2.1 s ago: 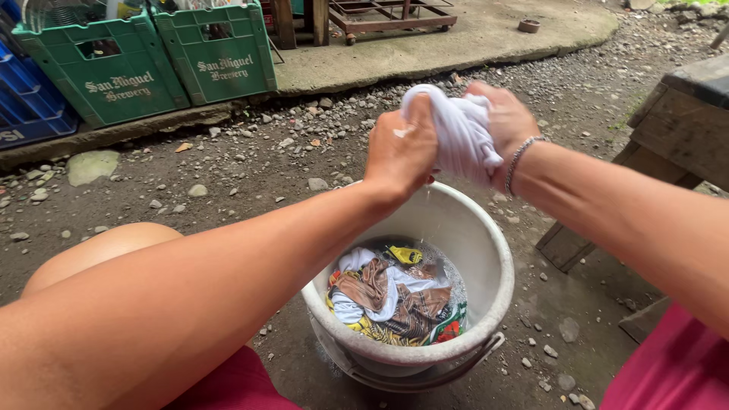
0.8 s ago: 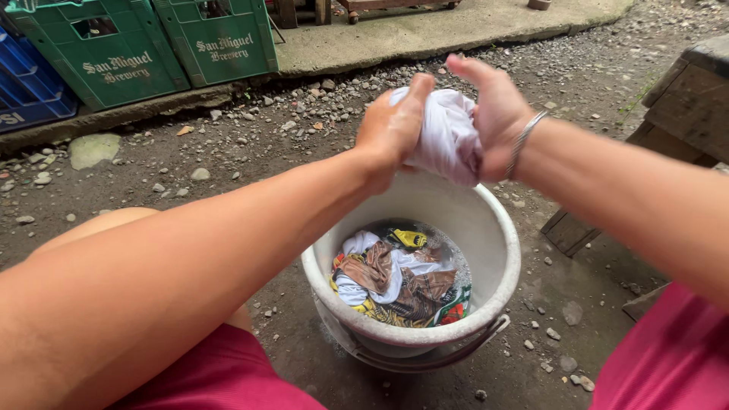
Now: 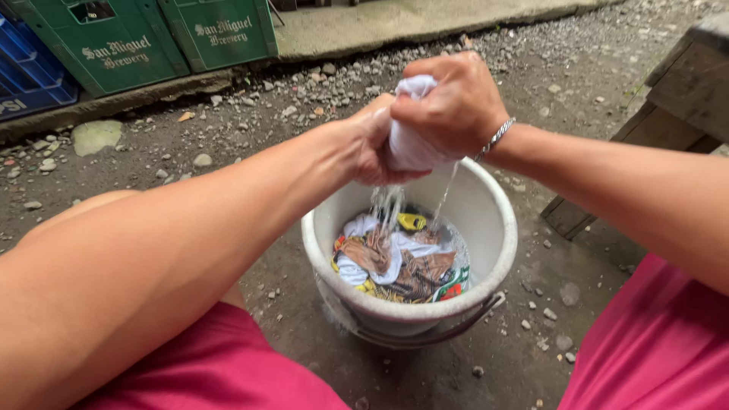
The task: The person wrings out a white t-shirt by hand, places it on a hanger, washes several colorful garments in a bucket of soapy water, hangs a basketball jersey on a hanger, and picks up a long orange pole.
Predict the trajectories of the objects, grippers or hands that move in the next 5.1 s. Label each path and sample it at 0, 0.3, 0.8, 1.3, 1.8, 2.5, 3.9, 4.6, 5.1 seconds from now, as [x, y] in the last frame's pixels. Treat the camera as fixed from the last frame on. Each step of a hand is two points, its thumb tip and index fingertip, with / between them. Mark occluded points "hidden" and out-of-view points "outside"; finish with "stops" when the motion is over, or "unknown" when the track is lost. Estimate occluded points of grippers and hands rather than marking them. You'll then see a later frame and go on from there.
white printed t-shirt: [412, 137] [414, 134] [427, 67] [421, 100] [433, 126] [450, 84] hidden hidden hidden
left hand: [429, 97]/[442, 133] [402, 99]/[439, 113] [392, 39]/[393, 31] [396, 66]/[426, 82] [440, 83]/[465, 104] [414, 69]/[427, 76] unknown
right hand: [404, 98]/[417, 101] [405, 95]/[406, 94] outside/[373, 22] [414, 57]/[407, 60] [407, 87]/[415, 79] outside/[480, 12] unknown

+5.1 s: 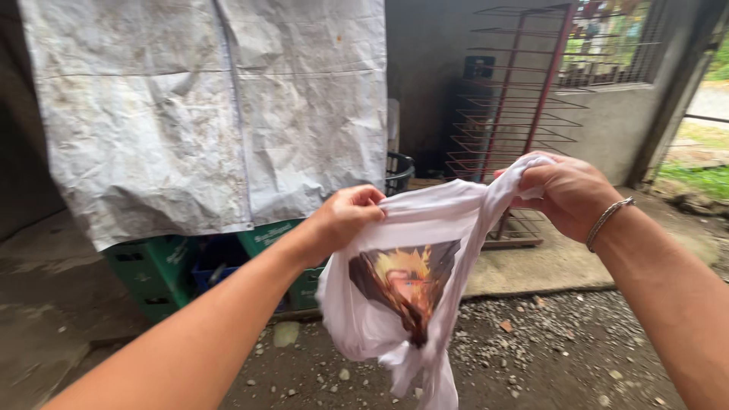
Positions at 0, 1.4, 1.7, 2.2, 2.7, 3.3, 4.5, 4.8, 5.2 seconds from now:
white printed t-shirt: [404, 279] [428, 312] [377, 356] [275, 371] outside outside outside [125, 401] outside
left hand: [384, 215]/[388, 213] [356, 302]/[365, 307] [350, 377]/[353, 382] [157, 314]/[175, 323] [109, 242]/[129, 248] outside/[7, 292] outside/[44, 409] [12, 407]/outside [114, 315]/[117, 311]
right hand: [519, 181]/[509, 169] [472, 143]/[466, 143] [390, 158]/[392, 159] [284, 249]/[268, 262] [88, 365]/[66, 372] [5, 283]/outside [156, 155]/[162, 141] [180, 138]/[192, 130] [113, 341]/[125, 316]

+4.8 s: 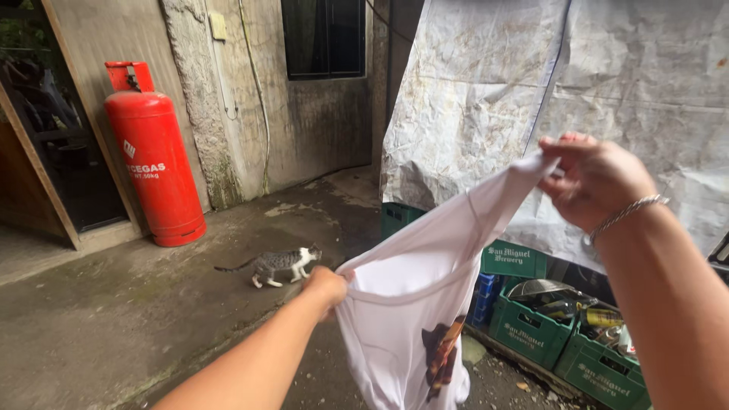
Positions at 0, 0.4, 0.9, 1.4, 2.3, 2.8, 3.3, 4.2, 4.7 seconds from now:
white printed t-shirt: [412, 313] [410, 331] [399, 335] [404, 330] [418, 344] [432, 321] [393, 326] [414, 302] [382, 336]
left hand: [354, 274]/[349, 284] [429, 253]/[432, 252] [372, 265]/[364, 272] [430, 233]/[420, 239] [407, 255]/[402, 248] [393, 255]/[388, 253] [441, 217]/[453, 220] [385, 303]/[390, 309] [387, 267]/[398, 269]
right hand: [551, 144]/[562, 139] [432, 271]/[436, 258] [439, 248]/[435, 255] [432, 262]/[437, 263] [422, 244]/[406, 248] [460, 225]/[451, 234] [431, 251]/[402, 251] [467, 181]/[448, 183] [462, 278]/[458, 275]

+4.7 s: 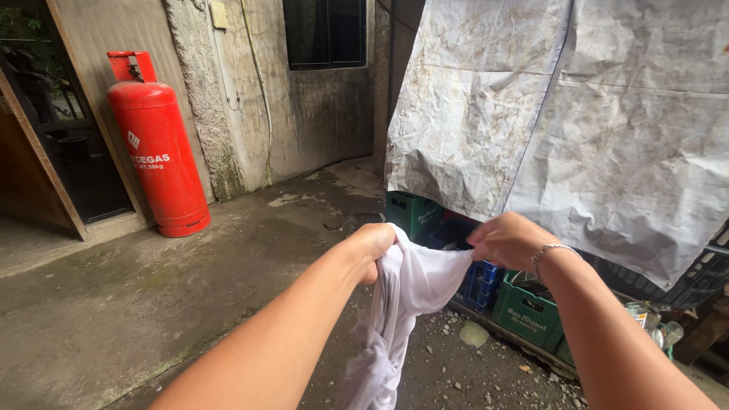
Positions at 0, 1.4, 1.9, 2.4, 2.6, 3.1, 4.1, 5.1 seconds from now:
white printed t-shirt: [399, 307] [412, 293] [400, 282] [370, 321] [349, 324] [337, 287] [270, 233] [243, 215]
left hand: [403, 243]/[413, 245] [390, 270]/[368, 254] [417, 176]/[435, 194] [338, 256]/[351, 263] [279, 280]/[290, 284] [293, 233]/[303, 219] [218, 274]/[209, 260] [218, 170]/[224, 173]
right hand: [476, 252]/[472, 250] [389, 245]/[378, 250] [379, 245]/[367, 252] [359, 284]/[347, 295] [393, 267]/[382, 283] [342, 167]/[334, 172] [297, 101]/[291, 109] [246, 158]/[237, 159]

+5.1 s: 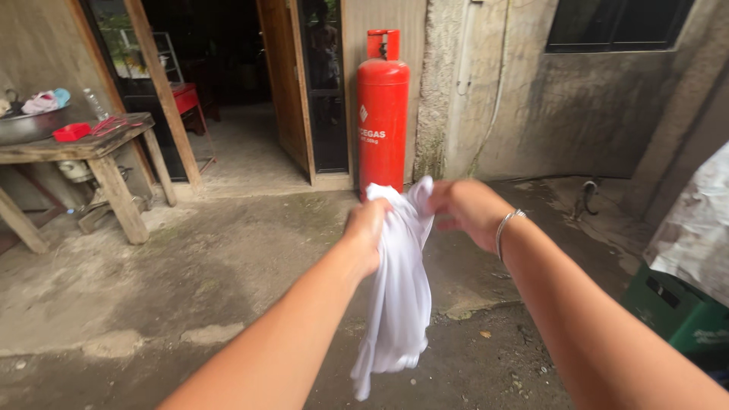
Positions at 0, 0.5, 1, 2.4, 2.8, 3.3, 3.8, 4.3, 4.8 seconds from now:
white printed t-shirt: [396, 285] [327, 226] [252, 173] [88, 138] [44, 130] [4, 118] outside outside outside
left hand: [389, 206]/[397, 209] [315, 165]/[335, 181] [221, 136]/[222, 138] [22, 116]/[33, 123] outside outside outside outside outside
right hand: [429, 204]/[417, 199] [327, 194]/[325, 200] [258, 154]/[257, 160] [67, 72]/[74, 78] [65, 67]/[67, 64] [12, 75]/[14, 81] outside outside outside

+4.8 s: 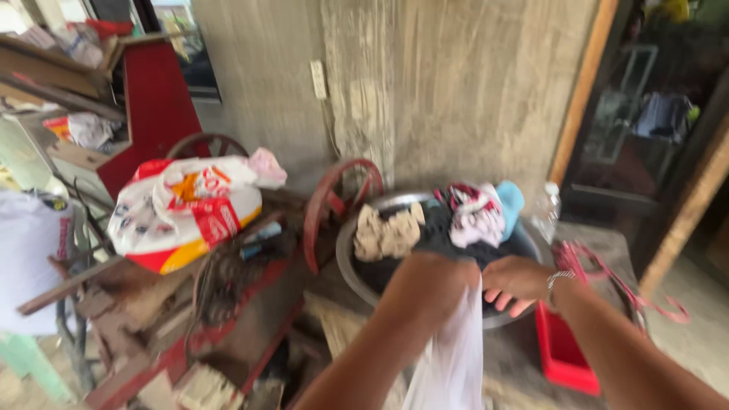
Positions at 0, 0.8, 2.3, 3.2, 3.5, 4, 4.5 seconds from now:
white printed t-shirt: [450, 359] [408, 278] [263, 196] [295, 201] [301, 196] [312, 192] [301, 188]
black plastic hanger: hidden hidden [337, 89] [340, 67] [329, 80] [328, 51] [327, 59]
left hand: [467, 276]/[461, 291] [416, 220]/[413, 232] [285, 76]/[292, 73] [276, 76]/[282, 76] [270, 82]/[276, 80] [272, 65]/[280, 65] [268, 70]/[280, 73]
right hand: [476, 280]/[481, 289] [448, 256]/[455, 247] [350, 126]/[359, 129] [390, 201]/[404, 178] [400, 187]/[417, 170] [426, 128]/[429, 107] [415, 108]/[415, 105]

